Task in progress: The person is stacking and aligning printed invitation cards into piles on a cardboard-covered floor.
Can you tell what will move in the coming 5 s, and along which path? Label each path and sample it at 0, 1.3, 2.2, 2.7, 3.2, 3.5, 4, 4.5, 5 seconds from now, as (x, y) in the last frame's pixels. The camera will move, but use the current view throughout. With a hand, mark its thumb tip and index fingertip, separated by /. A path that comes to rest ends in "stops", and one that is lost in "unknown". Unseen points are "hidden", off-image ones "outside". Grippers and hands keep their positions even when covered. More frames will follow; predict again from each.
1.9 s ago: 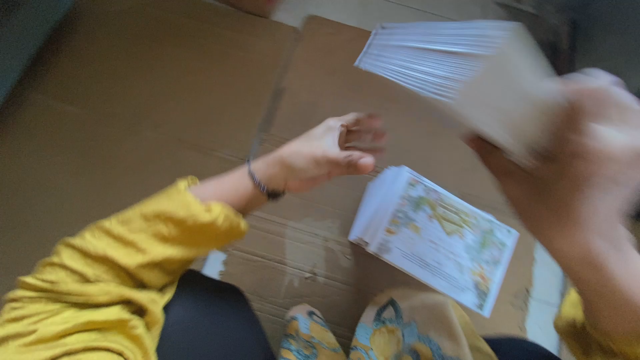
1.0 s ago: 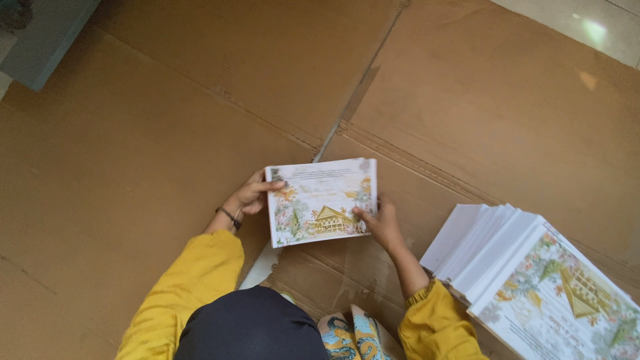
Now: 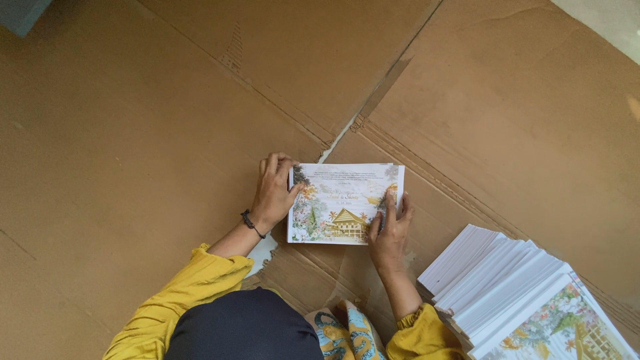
fanned batch of invitation cards: hidden (346, 210) (346, 217) (346, 216) (346, 217) (345, 218) (346, 221) stops
left hand: (301, 187)/(297, 165) (301, 194)/(300, 168) (302, 204)/(300, 173) (302, 196)/(297, 163) (301, 194)/(297, 164) (302, 195)/(303, 164) (303, 202)/(308, 172) stops
right hand: (381, 215)/(388, 193) (381, 231)/(392, 208) (371, 238)/(394, 220) (371, 240)/(394, 221) (371, 240)/(393, 222) (372, 241)/(394, 223) (371, 248)/(396, 230) (371, 245)/(395, 222) (369, 253)/(396, 230)

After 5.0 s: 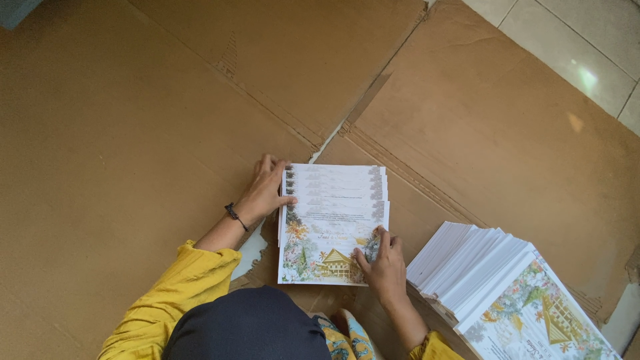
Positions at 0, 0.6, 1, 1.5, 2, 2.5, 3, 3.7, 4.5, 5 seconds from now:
fanned batch of invitation cards: (334, 224) (339, 225) (340, 224) (340, 224) (341, 225) (341, 226) (340, 229) (340, 232) (339, 233) (340, 237)
left hand: (295, 202)/(289, 165) (300, 201)/(300, 165) (302, 195)/(300, 157) (301, 196)/(300, 158) (302, 200)/(306, 161) (302, 192)/(300, 156) (304, 199)/(302, 163) (305, 197)/(301, 161) stops
right hand: (356, 251)/(380, 228) (362, 248)/(387, 224) (364, 244)/(388, 218) (363, 244)/(387, 220) (364, 245)/(387, 222) (363, 247)/(389, 221) (362, 254)/(388, 227) (363, 253)/(387, 229) (362, 256)/(385, 230) (363, 262)/(387, 235)

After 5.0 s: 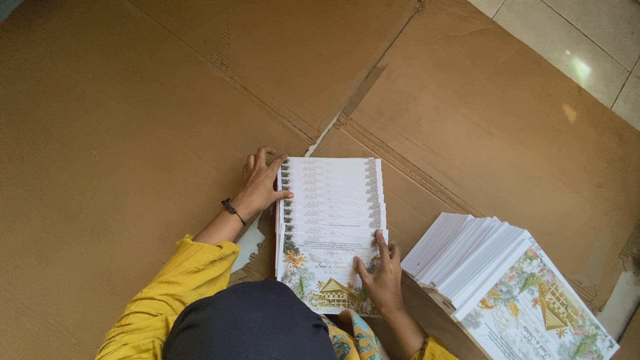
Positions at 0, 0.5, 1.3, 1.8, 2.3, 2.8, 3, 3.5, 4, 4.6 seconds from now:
fanned batch of invitation cards: (332, 236) (340, 232) (354, 224) (353, 238) (286, 247) (284, 215) (269, 220) (260, 219) (257, 207) (262, 202)
left hand: (291, 197)/(286, 159) (304, 193)/(294, 152) (321, 239)/(319, 202) (314, 253)/(305, 215) (238, 247)/(233, 225) (207, 310)/(175, 319) (232, 340)/(199, 348) outside (331, 358)/outside (329, 357)/outside
right hand: (357, 259)/(379, 230) (364, 253)/(384, 226) (378, 250)/(404, 225) (374, 256)/(400, 226) (327, 250)/(326, 234) (317, 218)/(316, 201) (298, 219)/(297, 203) (297, 220)/(297, 210) (293, 208)/(296, 199) (297, 206)/(300, 200)

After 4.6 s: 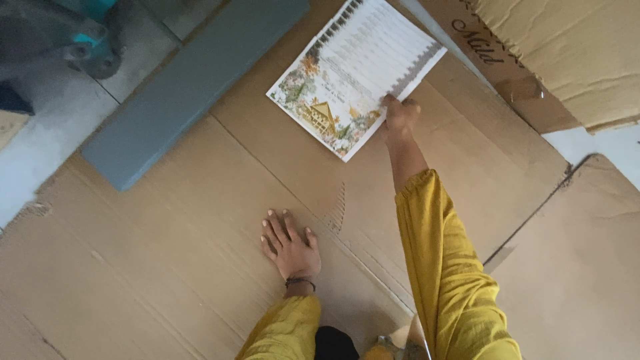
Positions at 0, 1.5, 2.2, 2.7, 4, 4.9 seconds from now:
small stack of invitation cards: (369, 269) (369, 269) (398, 137) (399, 132) hidden hidden
left hand: (307, 228)/(285, 213) outside (382, 96)/(397, 75) (377, 101)/(395, 82) (379, 101)/(396, 78) (379, 100)/(405, 58)
right hand: (382, 103)/(389, 100) (364, 199)/(364, 191) (424, 179)/(455, 171) (419, 183)/(450, 178) (414, 185)/(445, 184) (410, 187)/(436, 190)

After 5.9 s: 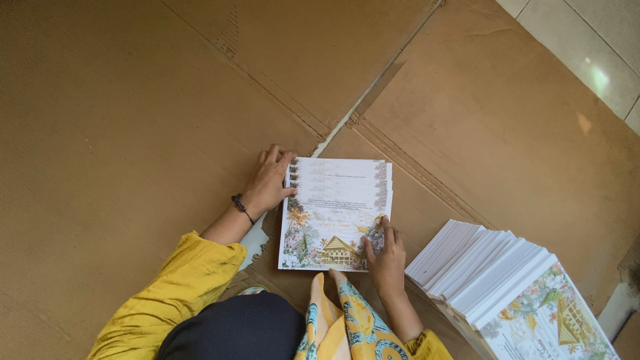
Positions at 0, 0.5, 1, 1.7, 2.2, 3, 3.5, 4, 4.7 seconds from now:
fanned batch of invitation cards: (336, 214) (334, 218) (334, 222) (334, 224) (334, 227) (335, 230) (334, 230) (334, 233) (320, 260)
left hand: (295, 194)/(294, 161) (296, 197)/(295, 150) (297, 202)/(298, 167) (297, 198)/(297, 164) (295, 197)/(295, 159) (298, 204)/(303, 168) (297, 201)/(294, 160) (296, 203)/(296, 155) (269, 230)/(273, 200)
right hand: (366, 240)/(385, 217) (363, 248)/(383, 225) (365, 250)/(387, 226) (365, 248)/(385, 225) (365, 243)/(387, 218) (365, 250)/(388, 224) (361, 248)/(383, 221) (362, 256)/(384, 227) (346, 281)/(364, 254)

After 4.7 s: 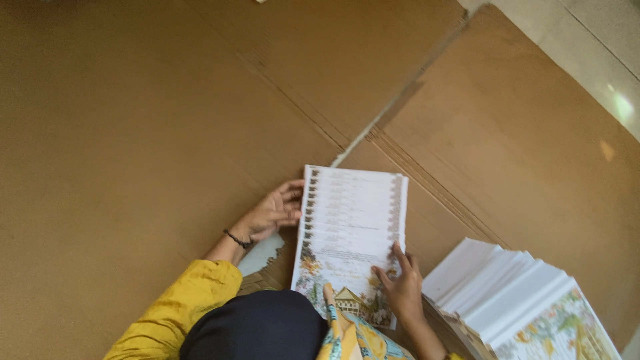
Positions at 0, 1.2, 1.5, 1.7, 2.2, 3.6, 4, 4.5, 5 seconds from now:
fanned batch of invitation cards: (350, 245) (348, 227) (317, 210) (304, 213) (284, 213) stops
left hand: (300, 217)/(305, 185) (293, 224)/(289, 196) (242, 284)/(218, 279) (295, 299)/(271, 299) (341, 312)/(316, 316) (344, 311)/(320, 316) (346, 311)/(320, 317) (338, 308)/(313, 313) (357, 264)/(335, 247)
right hand: (375, 268)/(397, 243) (391, 235)/(391, 214) (351, 216)/(349, 196) (338, 214)/(337, 195) (317, 216)/(322, 205) (312, 211)/(324, 202) (326, 215)/(326, 207) outside (463, 262)/(460, 254)

